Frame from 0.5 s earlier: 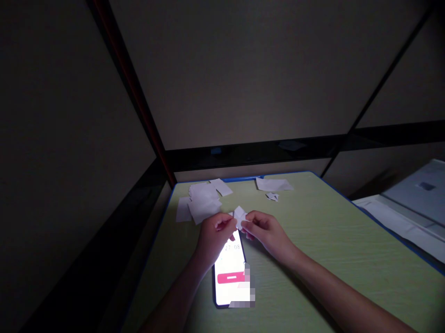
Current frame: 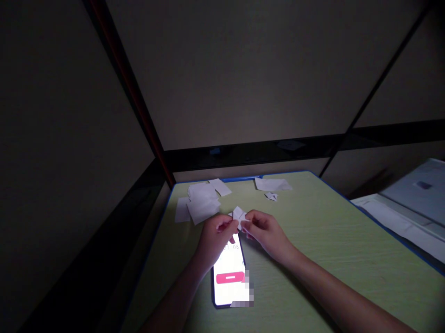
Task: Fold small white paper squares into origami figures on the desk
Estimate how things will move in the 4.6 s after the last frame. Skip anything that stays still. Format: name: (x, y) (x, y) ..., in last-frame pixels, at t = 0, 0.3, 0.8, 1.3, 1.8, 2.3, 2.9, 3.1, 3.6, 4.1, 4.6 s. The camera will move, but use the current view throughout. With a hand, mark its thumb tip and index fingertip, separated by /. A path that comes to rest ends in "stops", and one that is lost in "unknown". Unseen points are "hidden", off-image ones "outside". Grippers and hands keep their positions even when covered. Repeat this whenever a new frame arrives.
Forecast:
right hand: (241, 222)/(246, 229) (238, 226)/(248, 230) (239, 223)/(249, 229) (240, 222)/(247, 229) (241, 222)/(247, 229) (241, 222)/(246, 229) (241, 221)/(245, 223) (243, 217)/(245, 220) (245, 215)/(247, 220) stops

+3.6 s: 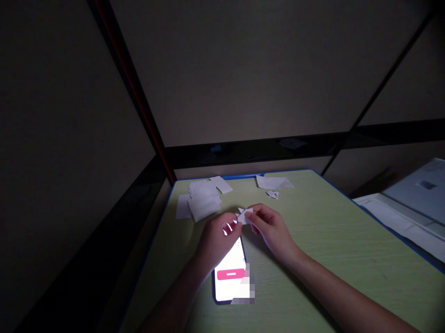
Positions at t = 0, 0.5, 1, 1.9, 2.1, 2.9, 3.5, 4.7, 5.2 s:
folded white paper origami figure: (244, 216) (243, 216) (243, 216) (241, 215) (241, 217) (240, 213) (238, 217) (241, 227) (238, 228)
left hand: (240, 223)/(241, 226) (240, 223)/(238, 233) (239, 222)/(238, 232) (233, 215)/(235, 216) (233, 215)/(232, 213) (234, 217)/(234, 216) (234, 217)/(234, 219) (240, 223)/(239, 232) (235, 222)/(234, 231)
right hand: (246, 212)/(248, 218) (248, 211)/(247, 213) (248, 211)/(248, 216) (249, 212)/(246, 213) (246, 214)/(247, 211) (245, 215)/(246, 220) (244, 219)/(243, 220) (242, 223)/(247, 228) (240, 225)/(242, 230)

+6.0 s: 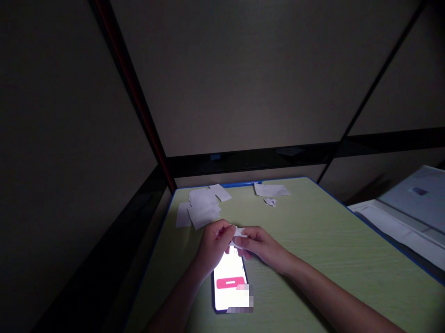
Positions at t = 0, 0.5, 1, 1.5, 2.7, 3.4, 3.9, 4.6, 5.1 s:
folded white paper origami figure: (238, 234) (240, 237) (234, 227) (241, 217) (237, 227) (245, 218) (249, 225) stops
left hand: (235, 227)/(233, 238) (237, 230)/(235, 242) (231, 220)/(228, 233) (225, 216)/(226, 231) (236, 228)/(237, 235) (228, 225)/(230, 219) (222, 222)/(224, 220) (215, 220)/(217, 224) (215, 219)/(216, 226)
right hand: (235, 240)/(237, 251) (235, 251)/(233, 261) (237, 237)/(239, 244) (246, 221)/(248, 224) (242, 227)/(242, 231) (250, 218)/(251, 217) (260, 224)/(255, 218) (256, 233)/(251, 225) (254, 231)/(250, 226)

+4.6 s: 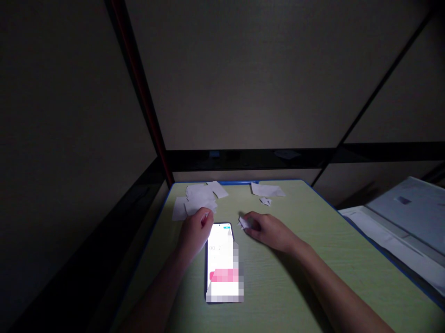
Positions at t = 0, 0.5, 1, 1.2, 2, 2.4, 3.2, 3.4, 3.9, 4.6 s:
left hand: (211, 215)/(213, 219) (211, 214)/(212, 221) (213, 216)/(211, 226) (213, 216)/(212, 226) (206, 221)/(212, 227) (205, 223)/(209, 230) (207, 220)/(209, 220) stops
right hand: (249, 230)/(245, 223) (248, 228)/(244, 223) (239, 256)/(243, 245) (240, 261)/(243, 249) (245, 245)/(239, 246) (244, 246)/(233, 248) (242, 259)/(230, 270) (243, 256)/(232, 267) (242, 275)/(223, 285) (247, 281)/(226, 300)

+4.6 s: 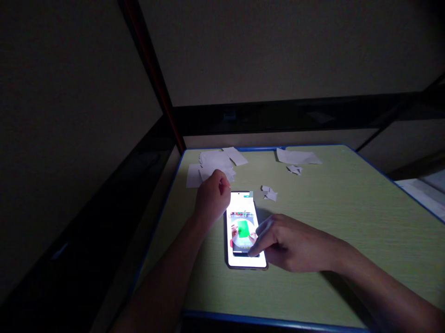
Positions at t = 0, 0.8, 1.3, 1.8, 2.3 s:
right hand: (270, 251)/(247, 267) (273, 249)/(246, 262) (273, 247)/(247, 258) (269, 225)/(248, 233) (266, 223)/(246, 229)

